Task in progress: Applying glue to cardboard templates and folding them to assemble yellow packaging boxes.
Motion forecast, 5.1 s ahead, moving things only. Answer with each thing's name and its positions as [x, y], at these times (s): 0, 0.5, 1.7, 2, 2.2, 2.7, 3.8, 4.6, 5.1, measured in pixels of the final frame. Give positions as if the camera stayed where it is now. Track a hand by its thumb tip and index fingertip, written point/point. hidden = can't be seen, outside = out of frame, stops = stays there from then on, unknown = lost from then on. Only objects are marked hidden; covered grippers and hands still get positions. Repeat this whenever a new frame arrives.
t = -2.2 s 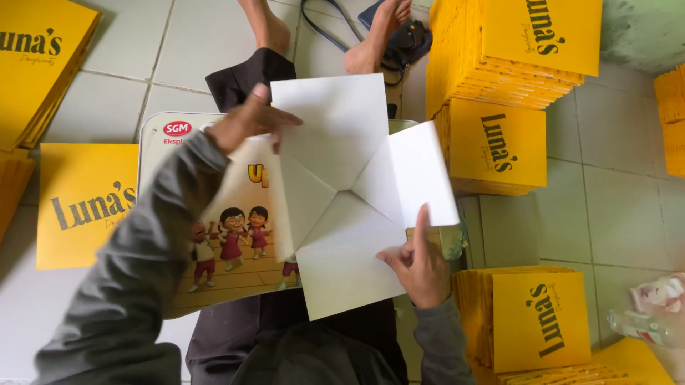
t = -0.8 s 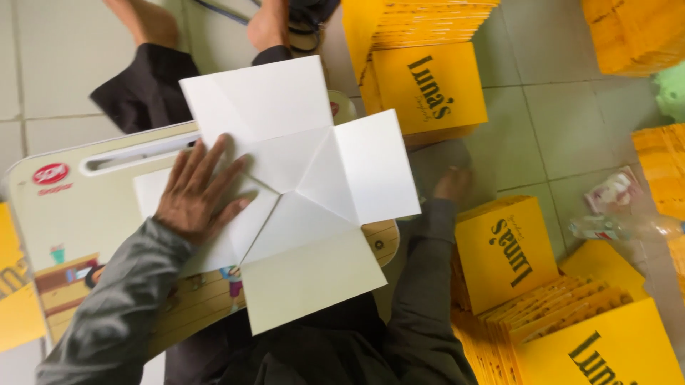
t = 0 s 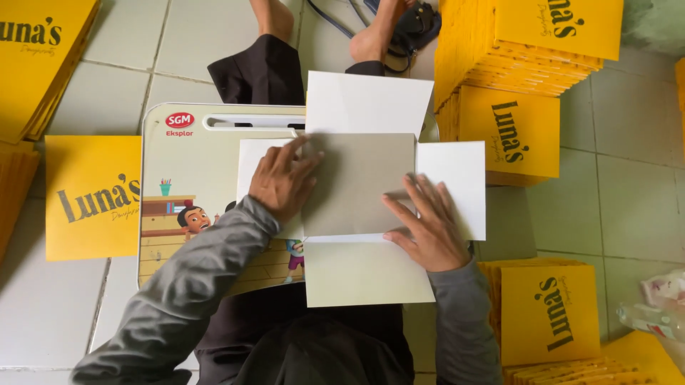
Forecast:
grey cardboard insert sheet: [359, 184] [353, 196] [359, 197] [361, 196] [362, 195] [365, 194] [378, 199] [378, 193] [383, 191]
left hand: [312, 177]/[321, 153] [315, 201]/[318, 162] [343, 213]/[356, 192] [345, 210]/[356, 192] [366, 225]/[360, 196] [364, 228]/[382, 202] [401, 224]/[414, 204] stops
right hand: [385, 232]/[383, 197] [385, 249]/[382, 216] [405, 250]/[397, 220] [407, 250]/[399, 222] [408, 249]/[400, 221] [414, 252]/[402, 223] [412, 289]/[411, 281] [447, 254]/[455, 254] [458, 260]/[467, 253]

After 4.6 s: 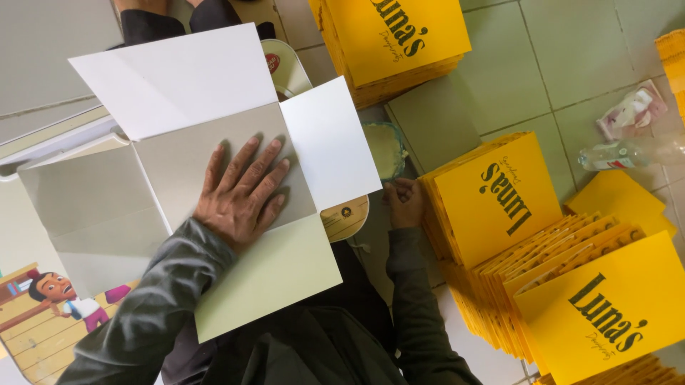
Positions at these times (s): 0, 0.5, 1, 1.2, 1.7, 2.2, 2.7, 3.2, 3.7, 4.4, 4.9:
thin glue applicator stick: [392, 182] [395, 182] [380, 158] [375, 151] [374, 152] [383, 171] [415, 186] [381, 205] [384, 203] [369, 210] [388, 196]
left hand: [283, 195]/[290, 162] [285, 194]/[292, 161] [285, 193]/[293, 160] [286, 194]/[294, 161] [285, 195]/[299, 165] [287, 193]/[313, 166] stops
right hand: [387, 184]/[398, 180] [397, 188]/[405, 176] [388, 168]/[386, 159] [385, 159]/[379, 155] [385, 158]/[378, 155] [391, 182]/[384, 175] [421, 210]/[423, 198] [402, 224]/[391, 210] [405, 224]/[393, 209] [382, 233]/[374, 224] [408, 217]/[399, 206]

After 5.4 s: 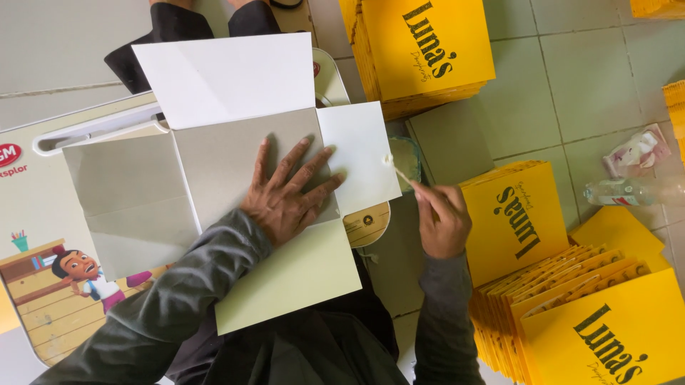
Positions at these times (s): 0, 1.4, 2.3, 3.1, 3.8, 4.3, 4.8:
white and yellow cardboard box template: [256, 178] [261, 178] [257, 181] [252, 189] stops
grey cardboard insert sheet: [256, 178] [261, 178] [257, 181] [252, 189] stops
thin glue applicator stick: [402, 175] [393, 126] [397, 163] [400, 188] [346, 126] [378, 124] [390, 125]
left hand: [317, 199]/[344, 176] [322, 199]/[346, 175] [323, 200]/[346, 178] [316, 214]/[338, 194] [310, 218]/[335, 195] stops
right hand: [424, 194]/[417, 183] [415, 136]/[407, 130] [405, 172]/[401, 165] [415, 195]/[406, 188] [373, 126]/[363, 122] [405, 123]/[394, 120] [418, 126]/[408, 122]

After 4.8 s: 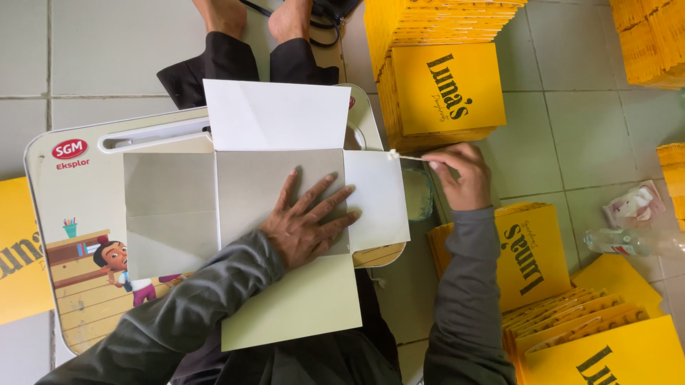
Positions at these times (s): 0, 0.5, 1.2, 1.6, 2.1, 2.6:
grey cardboard insert sheet: [283, 204] [283, 206] [260, 202] stops
thin glue applicator stick: [411, 157] [392, 159] [352, 166] [347, 206] [427, 185] [403, 189]
left hand: [331, 233]/[357, 216] [331, 232]/[358, 215] [264, 197]/[272, 155] [312, 206]/[313, 180] [324, 224]/[320, 176] [322, 226]/[319, 177]
right hand: [437, 161]/[428, 157] [419, 160]/[408, 156] [361, 184]/[354, 194] [361, 220]/[348, 227] [436, 196]/[433, 190] [409, 194]/[409, 190]

